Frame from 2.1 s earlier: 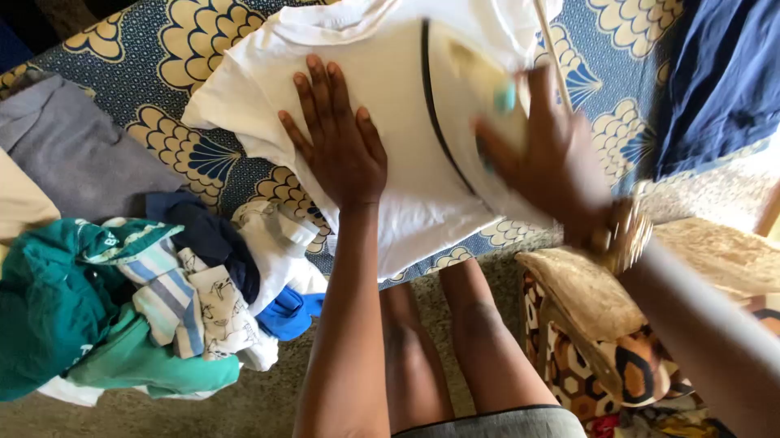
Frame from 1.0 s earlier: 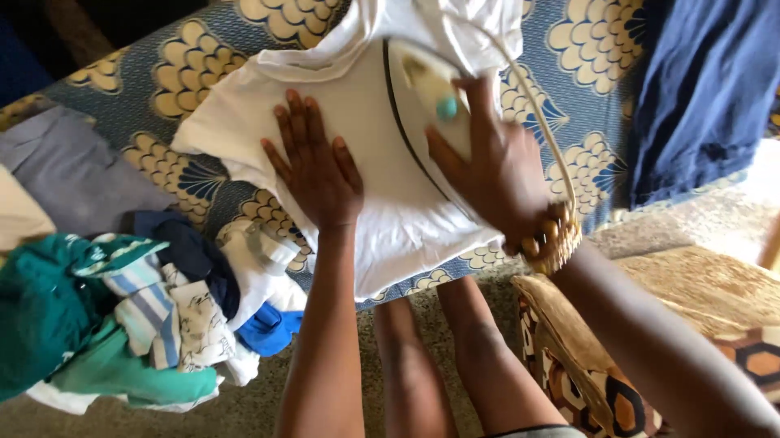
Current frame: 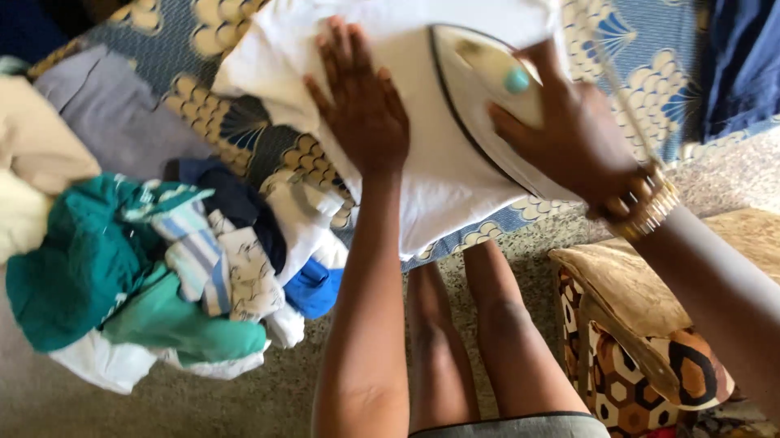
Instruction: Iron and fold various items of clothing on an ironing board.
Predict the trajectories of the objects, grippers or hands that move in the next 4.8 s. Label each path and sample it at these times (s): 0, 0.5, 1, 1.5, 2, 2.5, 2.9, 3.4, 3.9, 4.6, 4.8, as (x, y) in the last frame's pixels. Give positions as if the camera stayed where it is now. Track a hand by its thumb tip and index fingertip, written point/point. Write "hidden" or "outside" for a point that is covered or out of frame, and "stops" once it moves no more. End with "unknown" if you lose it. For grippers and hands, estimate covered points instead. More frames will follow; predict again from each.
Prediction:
white steam iron with teal button: (506, 109) (486, 90) (464, 93) (546, 99) (600, 92) (598, 91) (583, 63) (584, 71) (550, 125) (473, 115) (486, 135)
small white T-shirt: (412, 97) (412, 97) (412, 97) (412, 97) (412, 97) (412, 97) (412, 97) (412, 97) (412, 97) (434, 68) (425, 79)
left hand: (378, 70)/(349, 26) (364, 82)/(346, 39) (361, 89)/(341, 47) (407, 85)/(385, 39) (473, 63)/(462, 17) (469, 60)/(460, 11) (468, 61)/(458, 14) (430, 79)/(407, 32) (366, 90)/(367, 50) (346, 112)/(338, 48) (349, 113)/(344, 44)
right hand: (496, 109)/(524, 55) (466, 88)/(498, 22) (448, 77)/(477, 24) (536, 77)/(572, 37) (586, 72)/(633, 29) (583, 87)/(633, 44) (568, 59)/(615, 11) (570, 83)/(600, 32) (511, 175)/(487, 155) (439, 173)/(415, 126) (450, 196)/(422, 156)

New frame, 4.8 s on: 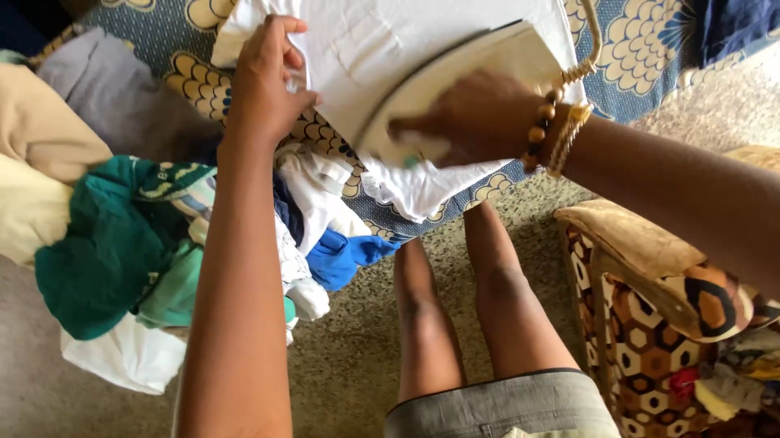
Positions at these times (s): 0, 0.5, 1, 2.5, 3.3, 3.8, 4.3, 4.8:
white steam iron with teal button: (453, 97) (460, 55) (489, 43) outside outside outside outside outside
small white T-shirt: (396, 55) (389, 97) (414, 58) (414, 58) (410, 22) (379, 15) (367, 34) (376, 27)
left hand: (323, 99)/(303, 31) (327, 82)/(306, 10) (429, 39)/outside outside outside outside outside outside
right hand: (428, 164)/(395, 129) (428, 95)/(418, 38) (464, 74)/(474, 24) outside outside outside outside outside

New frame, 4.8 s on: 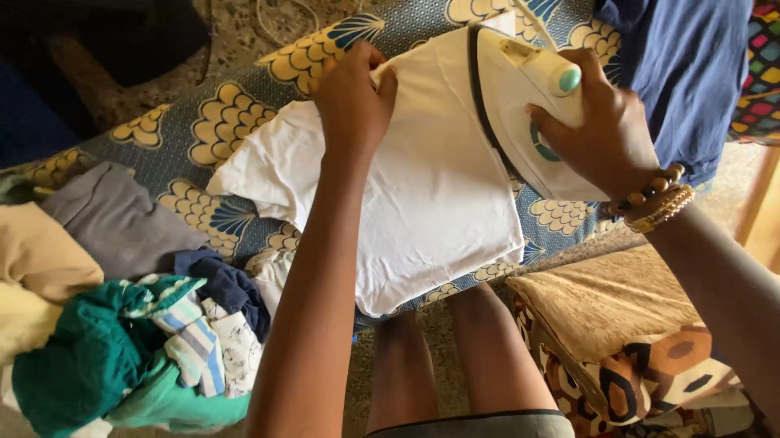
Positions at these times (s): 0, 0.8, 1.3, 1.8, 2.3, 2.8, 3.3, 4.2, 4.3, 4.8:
white steam iron with teal button: (536, 112) (518, 97) (545, 95) (545, 48) (537, 36) (513, 110) (516, 105) (343, 185) (336, 192) (298, 216)
small white T-shirt: (402, 176) (398, 171) (409, 178) (399, 186) (399, 186) (399, 186) (399, 186) (356, 202) (340, 209) (334, 231)
left hand: (392, 65)/(377, 60) (384, 64)/(370, 64) (398, 75)/(387, 69) (465, 104)/(440, 67) (446, 106)/(425, 69) (378, 107)/(344, 77) (373, 110)/(338, 79) (224, 167)/(211, 169) (216, 172)/(207, 174) (204, 195)/(190, 193)
right hand: (529, 107)/(556, 58) (512, 102)/(527, 60) (537, 98)/(557, 48) (541, 49)/outside (521, 22)/outside (505, 120)/(514, 74) (508, 109)/(532, 52) (346, 196)/(337, 160) (336, 198)/(329, 164) (302, 226)/(291, 189)

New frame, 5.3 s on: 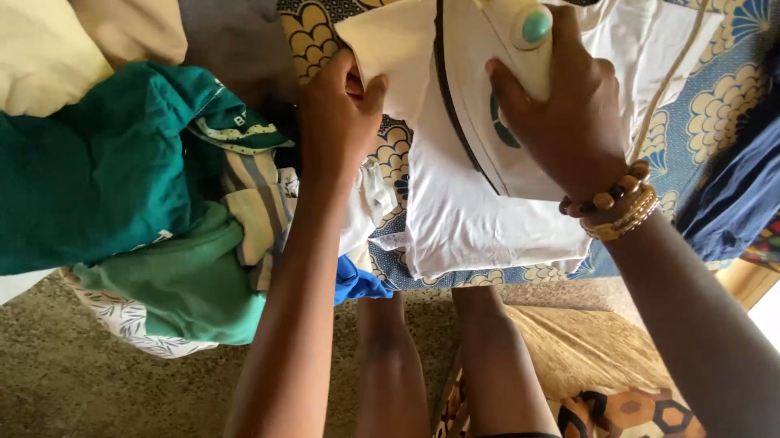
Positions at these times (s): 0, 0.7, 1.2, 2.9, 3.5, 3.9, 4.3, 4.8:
white steam iron with teal button: (502, 91) (501, 106) (612, 148) (495, 123) (501, 185) (490, 246) (599, 171) (611, 214)
small white T-shirt: (445, 152) (451, 160) (489, 136) (487, 173) (471, 147) (463, 134) stops
left hand: (382, 77)/(363, 83) (366, 83)/(350, 81) (359, 90)/(340, 86) (356, 25)/(344, 24) unknown
right hand: (497, 70)/(536, 15) (496, 100)/(530, 46) (612, 138)/(644, 119) (493, 149)/(503, 94) (475, 227)/(486, 170) (464, 302)/(440, 242) (564, 201)/(574, 155) (576, 250)/(566, 201)

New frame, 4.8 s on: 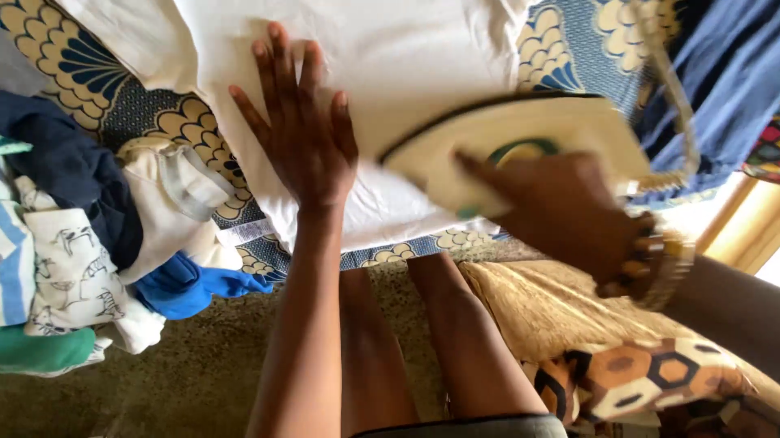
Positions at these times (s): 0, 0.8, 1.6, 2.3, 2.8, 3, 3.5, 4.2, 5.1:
white steam iron with teal button: (512, 156) (483, 116) (435, 155) (592, 135) (696, 61) (721, 59) (744, 69) (683, 126) (654, 153)
small white T-shirt: (372, 79) (372, 79) (372, 79) (372, 79) (372, 79) (372, 79) (372, 79) (394, 83) (397, 130)
left hand: (334, 95)/(308, 46) (323, 90)/(305, 43) (338, 114)/(327, 67) (336, 102)/(319, 53) (423, 100)/(423, 52) (497, 78)/(503, 29) (490, 82)/(499, 44) (316, 205)/(290, 199) (342, 197)/(322, 173)
right hand: (478, 207)/(457, 150) (469, 116)/(499, 77) (426, 136)/(471, 73) (619, 110)/(668, 68) (747, 59)/outside (720, 79)/(739, 69) (619, 110)/(655, 88) (503, 184)/(501, 177) (621, 160)/(695, 132)

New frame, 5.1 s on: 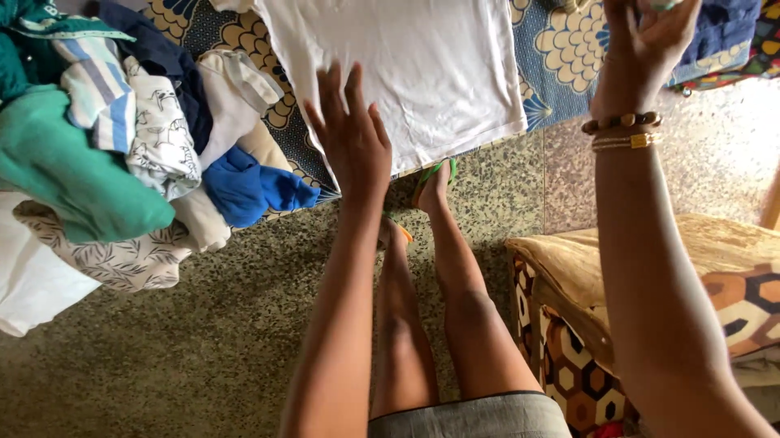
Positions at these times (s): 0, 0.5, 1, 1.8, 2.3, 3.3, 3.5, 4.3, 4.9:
white steam iron with teal button: (652, 6) outside (460, 111) (445, 151) (483, 164) (508, 60) (522, 101) (552, 78) (509, 87)
left hand: (370, 103)/(349, 67) (338, 63)/(330, 36) (322, 44)/(314, 33) (327, 52)/(321, 38) (320, 51)/(322, 46) (422, 83)/(401, 50) (423, 77)/(402, 43) (425, 74)/(397, 40) (363, 55)/(329, 22)
right hand: (613, 1)/outside outside (446, 165)/(425, 137) (423, 211)/(404, 180) (474, 196)/(467, 154) (509, 27)/outside (517, 102)/(546, 66) (558, 77)/(589, 40) (512, 100)/(524, 63)

